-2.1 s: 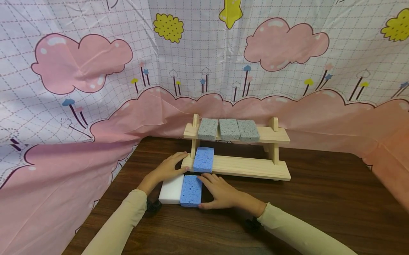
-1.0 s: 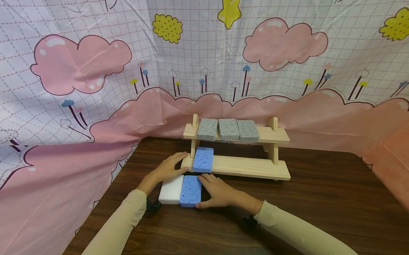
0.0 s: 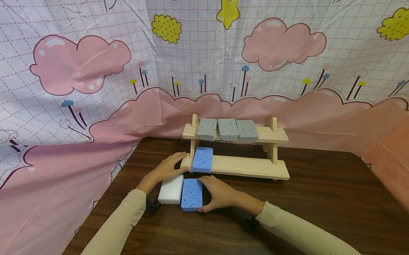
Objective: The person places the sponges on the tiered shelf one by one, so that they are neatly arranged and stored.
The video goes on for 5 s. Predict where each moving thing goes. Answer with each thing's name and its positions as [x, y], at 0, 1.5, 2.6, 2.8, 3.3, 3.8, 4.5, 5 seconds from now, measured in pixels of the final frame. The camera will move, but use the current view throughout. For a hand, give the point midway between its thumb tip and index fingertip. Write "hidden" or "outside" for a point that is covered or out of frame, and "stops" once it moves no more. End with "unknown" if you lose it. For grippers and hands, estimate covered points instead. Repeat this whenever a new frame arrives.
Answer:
blue speckled sponge: [192, 194] [194, 198] [205, 198] [208, 197] [215, 194] [223, 191] [227, 183] [226, 175]
right hand: [200, 192] [201, 195] [212, 194] [216, 193] [223, 191] [231, 189] [235, 181] [234, 174]

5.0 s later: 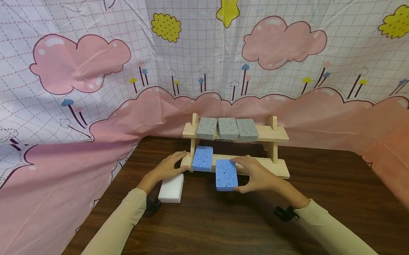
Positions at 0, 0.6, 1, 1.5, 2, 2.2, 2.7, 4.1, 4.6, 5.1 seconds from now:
blue speckled sponge: [226, 174] [226, 168] [225, 164] [227, 162] [225, 161] stops
right hand: [234, 173] [234, 167] [233, 164] [235, 162] [233, 161] stops

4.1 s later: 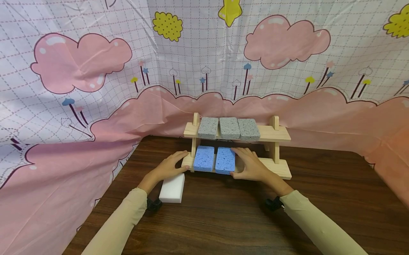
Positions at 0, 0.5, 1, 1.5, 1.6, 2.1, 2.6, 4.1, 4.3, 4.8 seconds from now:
right hand: [233, 160] [233, 160] [233, 160] [233, 160] [232, 160] [232, 160] [232, 160] [215, 166] [210, 170] [201, 178]

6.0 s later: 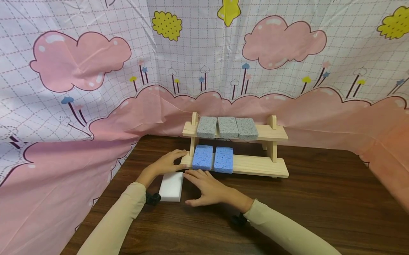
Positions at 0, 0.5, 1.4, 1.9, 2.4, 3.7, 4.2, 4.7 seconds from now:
white sponge: [171, 186] [171, 186] [172, 186] [171, 190] [170, 192] [178, 194] [182, 196] [187, 196]
right hand: [187, 186] [186, 185] [182, 183] [181, 186] [180, 187] [187, 191] [191, 191] [196, 191]

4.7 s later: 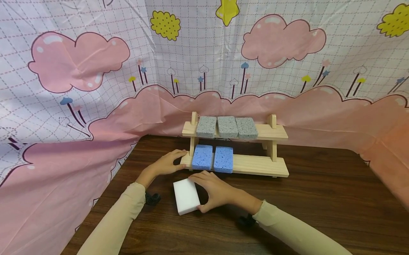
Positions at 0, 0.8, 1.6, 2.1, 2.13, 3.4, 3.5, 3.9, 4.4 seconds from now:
white sponge: [187, 196] [199, 196] [209, 193] [217, 192] [218, 192] [236, 182] [237, 181] [242, 180] [247, 180]
right hand: [195, 191] [208, 191] [218, 189] [226, 188] [226, 188] [245, 179] [246, 179] [251, 178] [256, 178]

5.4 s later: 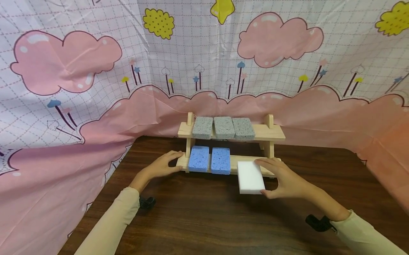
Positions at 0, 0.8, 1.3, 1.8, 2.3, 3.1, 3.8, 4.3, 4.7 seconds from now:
white sponge: [251, 177] [253, 174] [253, 170] [251, 167] [250, 166] [248, 164] [246, 163] stops
right hand: [260, 175] [262, 173] [261, 169] [260, 166] [259, 165] [256, 163] [254, 161] stops

